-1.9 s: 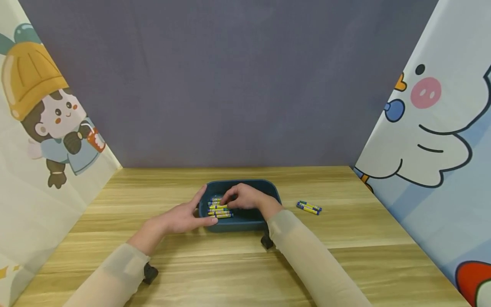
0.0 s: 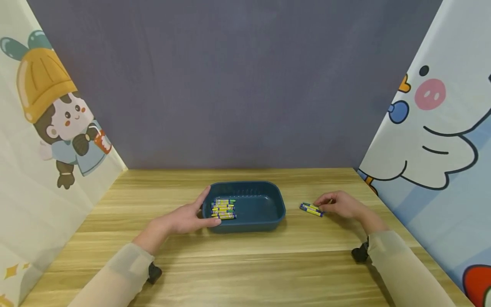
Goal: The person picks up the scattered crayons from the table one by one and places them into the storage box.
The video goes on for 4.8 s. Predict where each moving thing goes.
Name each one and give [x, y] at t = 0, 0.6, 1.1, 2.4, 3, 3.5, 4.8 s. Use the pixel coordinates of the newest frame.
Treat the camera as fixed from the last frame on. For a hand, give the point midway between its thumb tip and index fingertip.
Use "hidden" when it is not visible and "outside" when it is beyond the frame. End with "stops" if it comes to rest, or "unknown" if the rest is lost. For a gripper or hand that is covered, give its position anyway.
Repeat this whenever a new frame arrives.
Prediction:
green crayon: [312, 206] [316, 204] [284, 182] [244, 199] stops
right hand: [320, 208] [324, 205] [292, 183] [249, 201] [249, 202] [254, 189] [319, 208]

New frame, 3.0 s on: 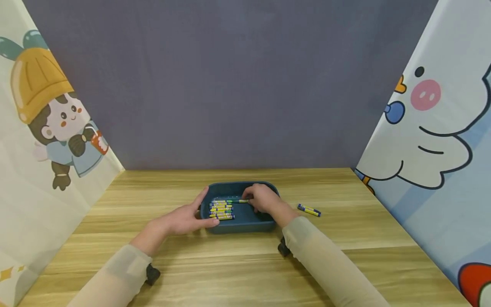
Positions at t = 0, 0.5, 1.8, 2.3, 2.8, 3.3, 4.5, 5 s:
blue crayon: [309, 209] hidden [311, 207] [291, 189] [260, 187] [240, 193] [242, 205] [243, 204]
right hand: [247, 203] [252, 189] [317, 208] [297, 191] [264, 188] [244, 194] [245, 206] [255, 190]

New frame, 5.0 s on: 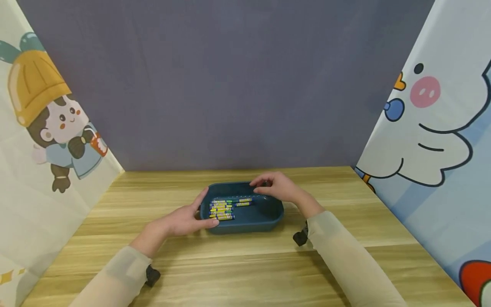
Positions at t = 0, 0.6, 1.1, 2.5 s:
dark blue crayon: [308, 210] [309, 210] [301, 199] [244, 203]
right hand: [255, 189] [308, 209] [305, 201] [245, 204]

